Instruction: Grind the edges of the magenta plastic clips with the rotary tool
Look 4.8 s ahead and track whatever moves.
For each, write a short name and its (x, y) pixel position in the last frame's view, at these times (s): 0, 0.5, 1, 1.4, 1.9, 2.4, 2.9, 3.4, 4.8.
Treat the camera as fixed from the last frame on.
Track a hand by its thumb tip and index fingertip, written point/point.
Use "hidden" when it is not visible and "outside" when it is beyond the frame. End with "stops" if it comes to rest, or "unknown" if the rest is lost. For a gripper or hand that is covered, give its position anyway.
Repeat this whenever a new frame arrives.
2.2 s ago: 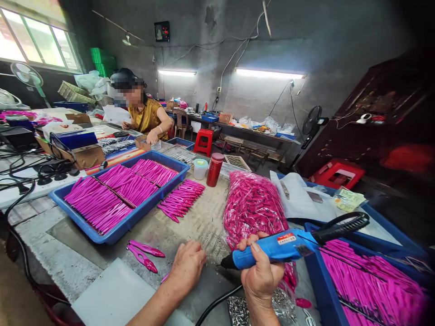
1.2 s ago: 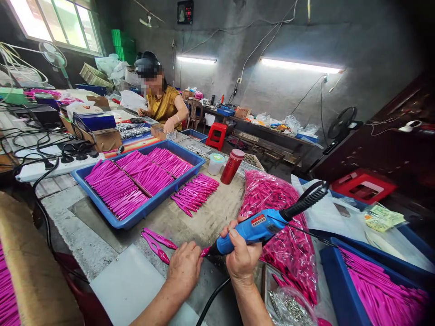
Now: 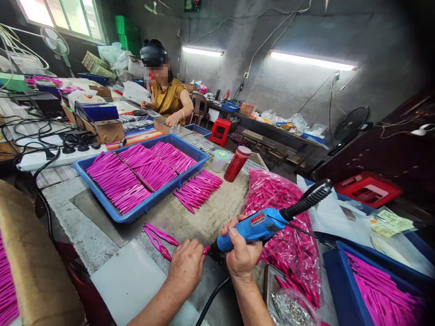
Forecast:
blue rotary tool: (253, 228) (243, 223) (271, 239) (299, 262) (297, 261) (292, 257) (303, 266) (301, 267) (299, 260)
magenta plastic clip: (205, 252) (205, 250) (206, 249) (211, 252) (211, 252) (211, 251) (209, 249) (210, 249) (210, 244)
left hand: (199, 253)/(200, 259) (199, 254)/(202, 259) (199, 253)/(201, 257) (205, 255)/(205, 261) (205, 256)/(205, 260) (205, 254)/(205, 258) (204, 252)/(203, 257) (205, 252)/(204, 258) (215, 249)/(207, 255)
right hand: (233, 226)/(241, 220) (218, 226)/(228, 220) (243, 235)/(253, 227) (269, 254)/(276, 245) (268, 252)/(275, 245) (265, 251)/(271, 243) (275, 259)/(280, 252) (273, 259)/(278, 249) (277, 254)/(279, 246)

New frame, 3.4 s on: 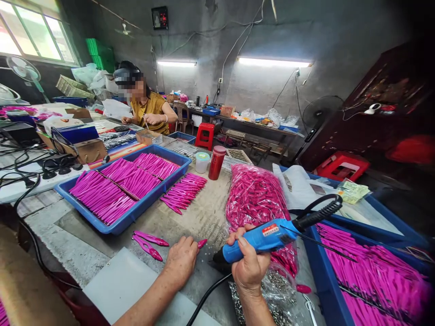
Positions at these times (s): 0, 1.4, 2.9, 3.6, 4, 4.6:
blue rotary tool: (264, 238) (262, 233) (228, 211) (227, 211) (218, 206) (231, 212)
magenta plastic clip: (199, 245) (215, 236) (192, 241) (190, 242) stops
right hand: (241, 237)/(248, 229) (244, 232)/(249, 226) (210, 214)/(218, 209) (209, 213)/(216, 208) (201, 212)/(208, 207) (209, 213)/(219, 209)

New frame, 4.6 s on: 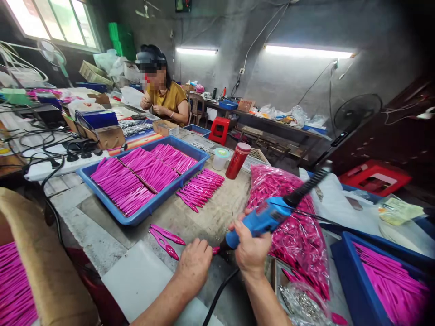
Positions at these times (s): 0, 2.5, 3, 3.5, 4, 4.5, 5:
blue rotary tool: (262, 220) hidden hidden (320, 281) stops
magenta plastic clip: (214, 251) (171, 232) stops
magenta plastic clip: hidden (192, 204) (193, 204) (203, 227) (208, 250) (211, 249) (211, 247)
left hand: (206, 254)/(208, 259) (190, 201)/(190, 203) (189, 203)/(189, 204) (199, 224)/(199, 228) (205, 251)/(203, 251) (208, 249)/(205, 253) (208, 247)/(205, 253)

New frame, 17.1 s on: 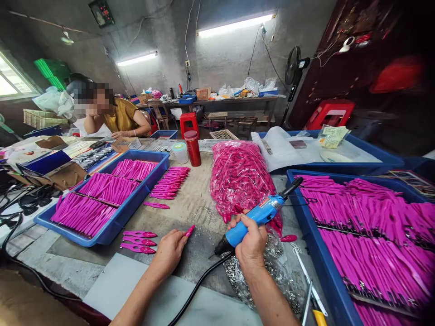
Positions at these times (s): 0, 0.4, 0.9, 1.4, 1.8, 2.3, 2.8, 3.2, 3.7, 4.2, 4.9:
blue rotary tool: (256, 219) (254, 219) (230, 204) (206, 200) (206, 200) (204, 200) (196, 200) (215, 207) (241, 217) (245, 219) (250, 221)
magenta plastic clip: (188, 235) (187, 235) (192, 236) (194, 236) (194, 236) (193, 237) (193, 238) (193, 236) (197, 237) (198, 237) (194, 239)
right hand: (244, 214)/(248, 212) (243, 215)/(247, 213) (210, 208)/(220, 200) (190, 206)/(198, 198) (190, 205)/(198, 197) (189, 205)/(197, 197) (177, 211)/(186, 204) (195, 212)/(206, 202) (221, 220)/(230, 213) (225, 222)/(234, 213) (230, 222)/(238, 214)

